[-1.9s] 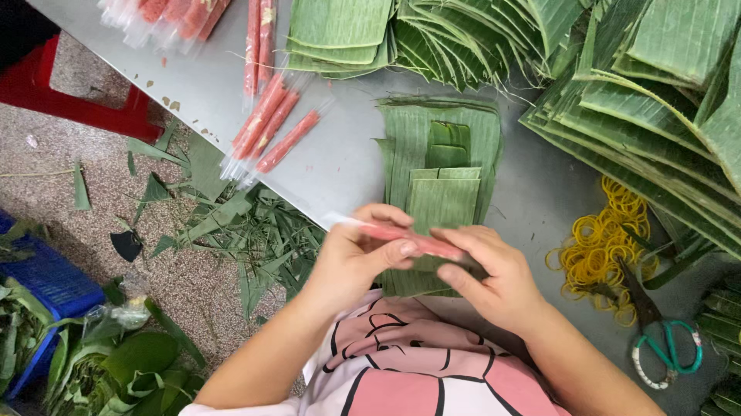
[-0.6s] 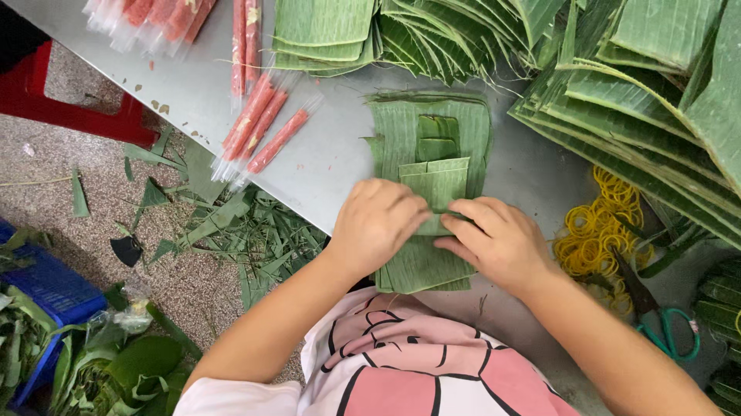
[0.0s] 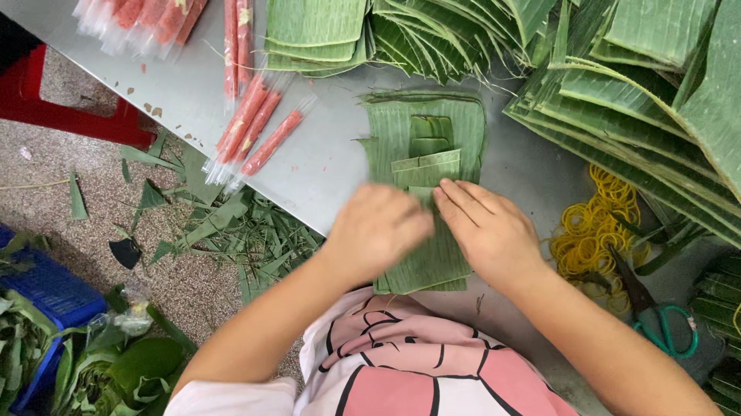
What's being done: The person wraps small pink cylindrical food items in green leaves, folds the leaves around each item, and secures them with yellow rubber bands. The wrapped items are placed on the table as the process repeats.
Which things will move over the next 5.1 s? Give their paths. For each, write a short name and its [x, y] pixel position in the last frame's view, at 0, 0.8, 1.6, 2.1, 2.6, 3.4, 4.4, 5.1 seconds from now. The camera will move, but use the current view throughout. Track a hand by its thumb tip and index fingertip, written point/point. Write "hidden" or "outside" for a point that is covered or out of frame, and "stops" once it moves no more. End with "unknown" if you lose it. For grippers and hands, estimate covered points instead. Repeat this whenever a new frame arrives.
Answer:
small folded banana leaf: [426, 176] [425, 197] [418, 177] hidden hidden hidden hidden hidden
banana leaf wrapper: [426, 144] [427, 190] [425, 188] [424, 174] [422, 144] [430, 210] [440, 253] hidden
left hand: [422, 236]/[426, 220] [415, 230]/[412, 223] [416, 211]/[416, 195] [418, 190]/[408, 176] [415, 158]/[413, 134] [430, 225]/[445, 183] [442, 276]/[440, 205] [435, 284]/[471, 235]
right hand: [455, 222]/[440, 193] [440, 237]/[447, 221] [436, 217]/[443, 197] [432, 192]/[435, 169] [436, 161]/[434, 139] [449, 215]/[432, 176] [440, 290]/[438, 221] [424, 299]/[429, 268]

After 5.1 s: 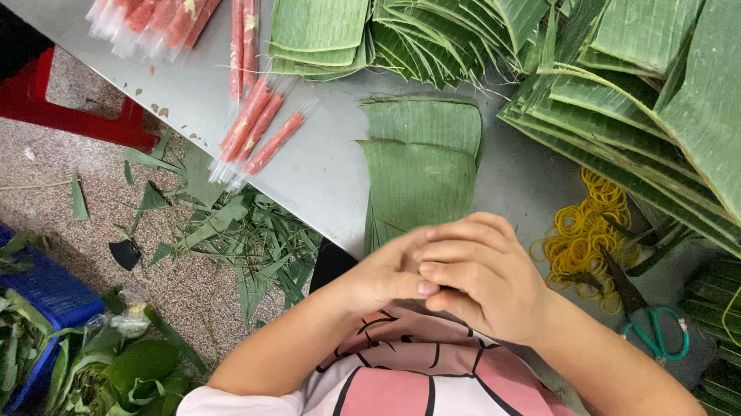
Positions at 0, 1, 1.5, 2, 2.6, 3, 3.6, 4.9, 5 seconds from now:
banana leaf wrapper: hidden [479, 282] [464, 268] [469, 266] [426, 256] [437, 253] [448, 260] [403, 226] [394, 213]
yellow rubber band: hidden hidden hidden hidden hidden hidden hidden [428, 272] [438, 255]
yellow rubber band: hidden hidden hidden hidden hidden hidden hidden [448, 209] [432, 181]
left hand: [434, 284]/[470, 237] [456, 331]/[472, 232] [463, 326]/[454, 217] [462, 325]/[454, 216] [410, 314]/[437, 206] [429, 307]/[437, 210] [440, 312]/[445, 216] [391, 258]/[429, 190] [415, 252]/[397, 174]
right hand: [423, 300]/[428, 269] [497, 239]/[481, 246] [588, 191]/[595, 183] [562, 227]/[565, 221] [478, 231]/[473, 227] [610, 217]/[623, 225] [571, 223]/[577, 218] [450, 319]/[457, 303] [500, 323]/[493, 315]

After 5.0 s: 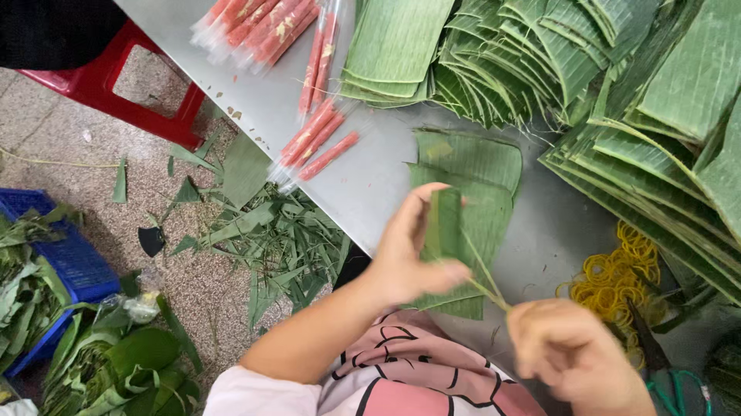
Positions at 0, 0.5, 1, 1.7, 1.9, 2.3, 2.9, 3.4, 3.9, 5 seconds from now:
banana leaf wrapper: [446, 229] [491, 267] [452, 296] [372, 154] stops
yellow rubber band: [484, 275] [486, 267] [438, 290] [364, 151] stops
yellow rubber band: [489, 205] [448, 113] [448, 113] [462, 115] [552, 189] hidden hidden hidden hidden hidden
large banana leaf: [724, 168] [724, 168] [724, 168] [724, 168] [724, 168] [724, 168] [738, 147] [485, 169] [502, 154] [461, 294]
left hand: [461, 268]/[449, 194] [491, 319]/[481, 218] [430, 352]/[474, 255] [405, 224]/[389, 185] [433, 253]/[414, 187] [426, 244]/[425, 184] [471, 228]/[487, 194] [460, 220]/[474, 200] [354, 203]/[359, 196] [442, 218]/[481, 241]
right hand: [533, 352]/[526, 344] [501, 304]/[474, 269] [494, 262]/[474, 274] [466, 135]/[471, 135] [550, 204]/[558, 204] [664, 258]/[692, 252] [652, 278]/[656, 251] [563, 268]/[577, 233] [631, 247]/[656, 248] [471, 331]/[462, 276]

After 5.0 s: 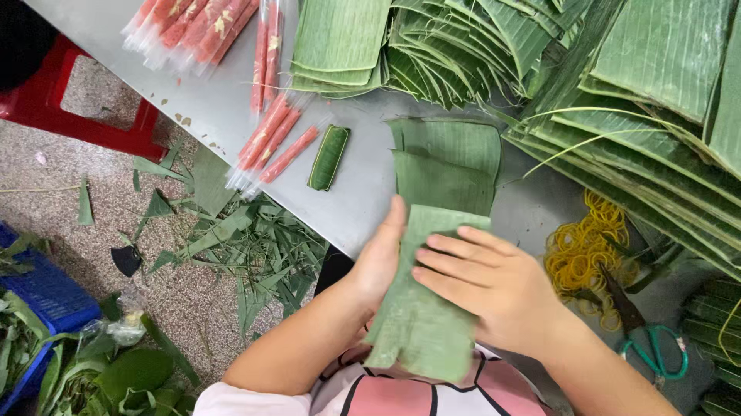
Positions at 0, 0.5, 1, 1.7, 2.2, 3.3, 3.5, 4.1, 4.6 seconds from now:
large banana leaf: [431, 289] [445, 289] [443, 222] [443, 223] [444, 220] [445, 191] [445, 189] [433, 233] [442, 229]
pink food stick in plastic sleeve: [289, 155] [289, 155] [298, 145] [427, 249] [435, 254] hidden hidden hidden hidden
banana leaf wrapper: [443, 187] [443, 187] [443, 187] [443, 187] [443, 187] [443, 187] [443, 187] [440, 209] [441, 213]
left hand: [407, 211]/[450, 230] [446, 295]/[439, 284] [296, 160]/[288, 138] [399, 240]/[408, 242] [422, 285]/[428, 257] [434, 215]/[430, 200] [434, 228]/[433, 214] [424, 265]/[425, 251] [430, 257]/[428, 239]
right hand: [444, 325]/[428, 271] [455, 260]/[472, 255] [444, 271]/[428, 253] [469, 258]/[467, 273] [454, 287]/[456, 256] [454, 224]/[451, 201] [456, 218]/[452, 194] [447, 269]/[443, 238] [445, 256]/[446, 232]

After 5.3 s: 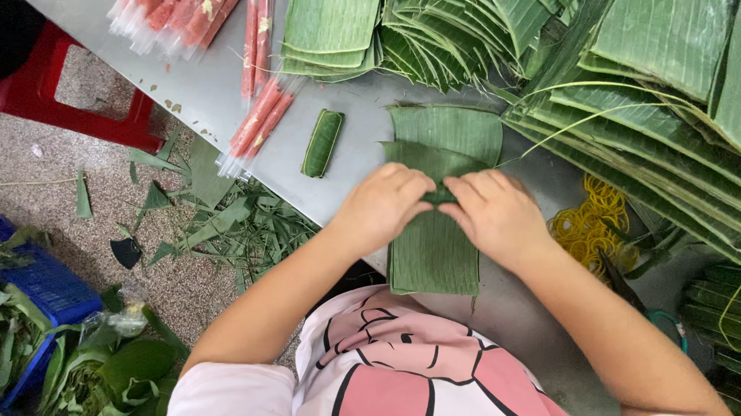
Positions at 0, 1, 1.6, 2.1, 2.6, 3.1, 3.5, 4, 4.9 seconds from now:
banana leaf wrapper: [440, 191] [424, 228] [440, 241] [444, 288] [439, 256] [466, 275] [471, 277] [463, 265] [438, 229]
yellow rubber band: hidden hidden hidden hidden hidden hidden hidden [552, 228] [437, 232]
left hand: [429, 208]/[432, 186] [423, 239]/[436, 211] [433, 302]/[437, 197] [430, 302]/[467, 232] [438, 312]/[441, 219] [452, 312]/[469, 234] [461, 323]/[467, 235] [455, 326]/[455, 216] [437, 283]/[425, 189]
right hand: [445, 209]/[449, 180] [441, 280]/[445, 207] [445, 292]/[443, 231] [434, 294]/[426, 278] [458, 279]/[452, 245] [473, 249]/[463, 244] [512, 243]/[496, 231] [560, 232]/[564, 228] [449, 291]/[459, 288]

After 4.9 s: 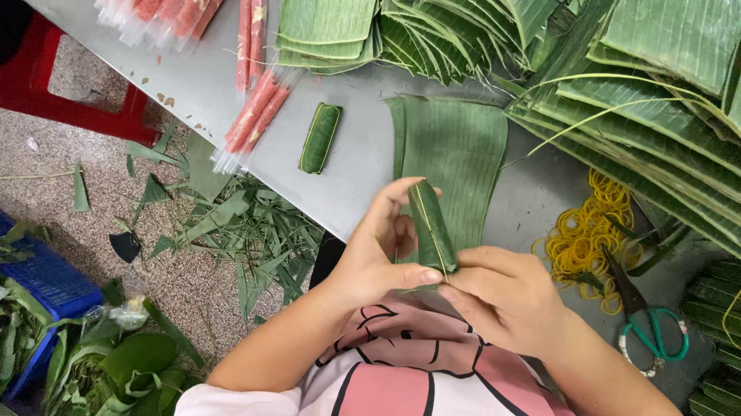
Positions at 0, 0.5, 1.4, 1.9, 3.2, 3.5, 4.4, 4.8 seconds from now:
banana leaf wrapper: [432, 229] [368, 194] [440, 281] [372, 195] [332, 167] [332, 167] [332, 167] hidden
yellow rubber band: [432, 231] [418, 241] [445, 283] [367, 195] [325, 165] [325, 165] [325, 165] hidden
large banana leaf: [732, 81] [732, 81] [732, 81] [732, 81] [31, 213] hidden [121, 155] [359, 180]
left hand: [433, 282]/[419, 187] [390, 230]/[353, 160] [430, 337]/[450, 235] [377, 244]/[367, 151] [95, 218]/[89, 176] [167, 224]/[142, 190] [225, 223]/[207, 172] [366, 225]/[377, 197]
right hand: [445, 290]/[455, 286] [511, 297]/[479, 299] [475, 260]/[438, 240] [612, 182]/[620, 177] [450, 302]/[431, 287] [395, 278]/[407, 244] [395, 263]/[387, 252] [461, 231]/[448, 220]

